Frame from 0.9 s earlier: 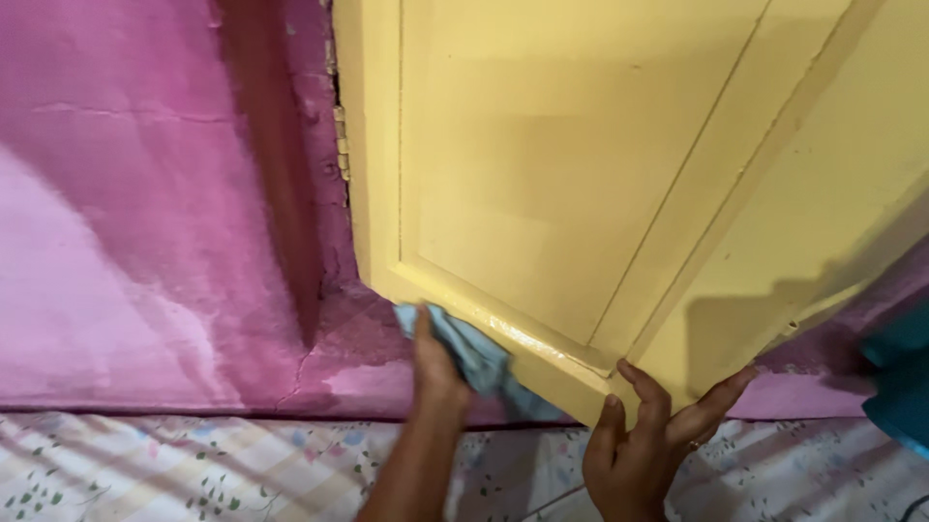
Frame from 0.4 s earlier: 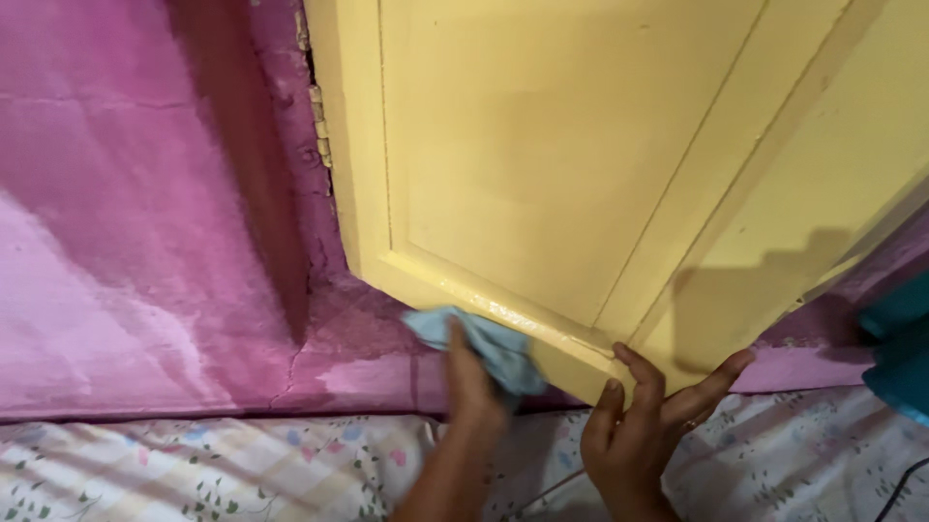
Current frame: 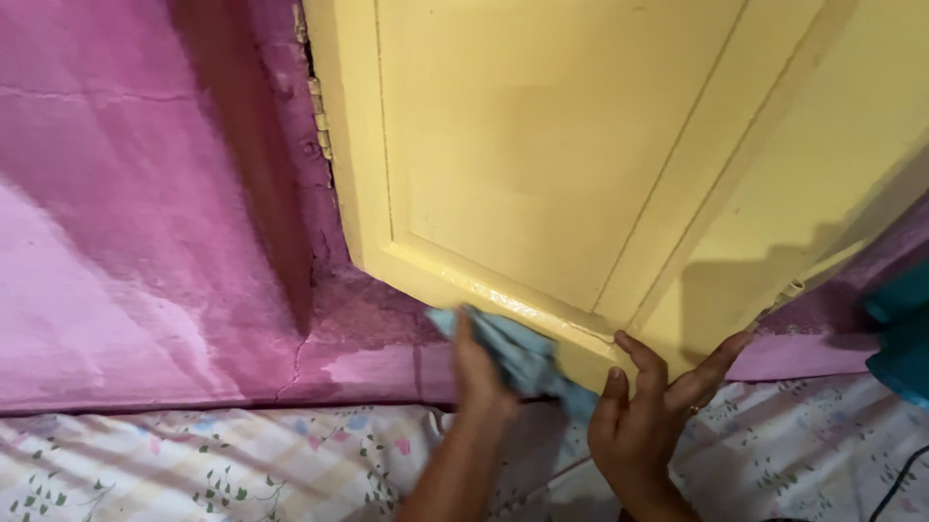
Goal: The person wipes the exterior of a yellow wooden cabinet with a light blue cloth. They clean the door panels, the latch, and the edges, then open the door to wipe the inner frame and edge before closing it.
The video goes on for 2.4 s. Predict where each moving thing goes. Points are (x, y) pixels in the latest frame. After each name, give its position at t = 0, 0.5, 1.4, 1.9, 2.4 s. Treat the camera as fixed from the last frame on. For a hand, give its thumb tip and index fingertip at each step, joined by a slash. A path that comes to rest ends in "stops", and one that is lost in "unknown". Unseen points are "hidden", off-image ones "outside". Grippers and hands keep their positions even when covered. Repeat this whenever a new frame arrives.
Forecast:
light blue cloth: (511, 352) (433, 316) (418, 309) (578, 382) (438, 316)
left hand: (463, 311)/(508, 298) (402, 282)/(425, 278) (375, 272)/(399, 259) (566, 361)/(601, 361) (406, 281)/(422, 270)

